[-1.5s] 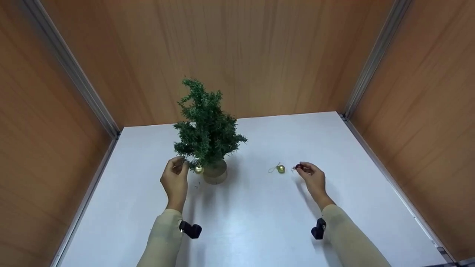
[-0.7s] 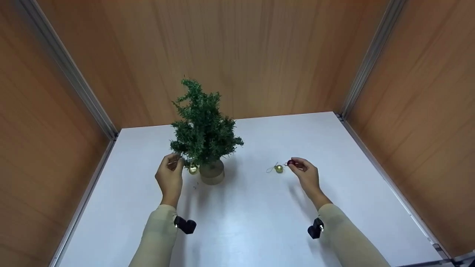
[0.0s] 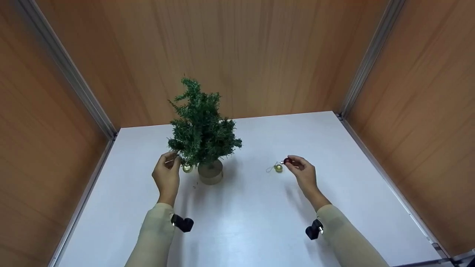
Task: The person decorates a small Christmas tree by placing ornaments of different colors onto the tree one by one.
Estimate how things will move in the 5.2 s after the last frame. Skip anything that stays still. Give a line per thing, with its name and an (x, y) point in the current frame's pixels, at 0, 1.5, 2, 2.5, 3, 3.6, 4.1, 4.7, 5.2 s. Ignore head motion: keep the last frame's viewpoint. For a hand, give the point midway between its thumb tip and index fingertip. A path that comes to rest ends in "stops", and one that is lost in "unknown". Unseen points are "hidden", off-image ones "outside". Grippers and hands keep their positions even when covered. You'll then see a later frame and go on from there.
red ball ornament: (286, 161) (272, 162) (263, 163) (256, 163) (250, 162) (245, 164) (242, 164) (239, 164) (237, 165)
left hand: (174, 154) (175, 162) (175, 161) (174, 161) (172, 164) (174, 172) (187, 178) (216, 176) (226, 170)
right hand: (283, 161) (269, 162) (259, 163) (252, 163) (247, 163) (241, 165) (239, 165) (235, 164) (233, 165)

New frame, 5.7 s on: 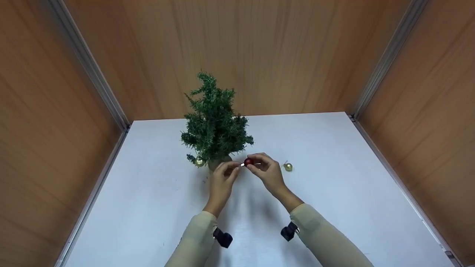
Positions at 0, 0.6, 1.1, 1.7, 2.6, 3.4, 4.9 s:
red ball ornament: (248, 162) (249, 164) (248, 167) (243, 171) (241, 174) (242, 170) (239, 150)
left hand: (236, 166) (235, 165) (235, 163) (234, 161) (234, 163) (235, 158) (231, 138)
right hand: (244, 162) (245, 163) (245, 167) (240, 171) (236, 167) (236, 160) (234, 139)

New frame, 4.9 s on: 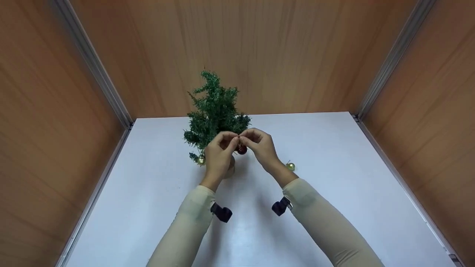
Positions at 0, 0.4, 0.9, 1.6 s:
red ball ornament: (242, 149) (242, 144) (241, 137) (240, 137)
left hand: (234, 138) (234, 132) (233, 125) (231, 123)
right hand: (237, 138) (236, 132) (236, 125) (237, 121)

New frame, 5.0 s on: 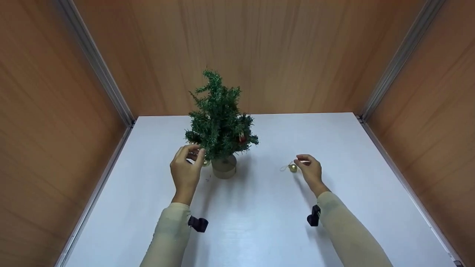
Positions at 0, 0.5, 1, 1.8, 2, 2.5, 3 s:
right hand: (292, 159) (290, 163) (289, 165) stops

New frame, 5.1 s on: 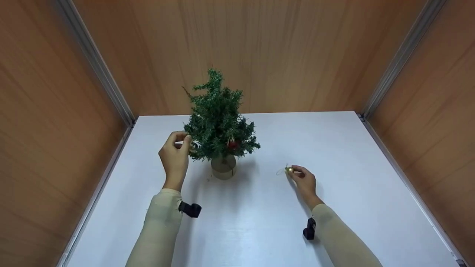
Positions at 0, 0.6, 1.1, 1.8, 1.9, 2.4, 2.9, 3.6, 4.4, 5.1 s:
gold ball ornament: (289, 171) (290, 165) (291, 165) (292, 159) (291, 158) (290, 154) (288, 152) (285, 151) (282, 151) (279, 153)
left hand: (186, 135) (187, 137) (188, 142) (188, 143) (188, 143) (188, 143) (188, 143) (188, 144) (187, 144) (200, 147)
right hand: (287, 170) (287, 165) (287, 164) (288, 159) (288, 158) (287, 154) (285, 151) (282, 150) (280, 150) (277, 151)

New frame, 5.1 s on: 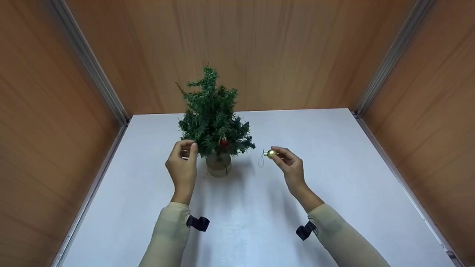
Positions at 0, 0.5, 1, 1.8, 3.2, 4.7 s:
gold ball ornament: (271, 154) (267, 155) (264, 158) (260, 161) (255, 175) (247, 176)
left hand: (191, 143) (222, 157) (243, 157) (250, 161) (243, 156) (245, 160)
right hand: (269, 153) (264, 153) (261, 156) (257, 160) (253, 174) (250, 173)

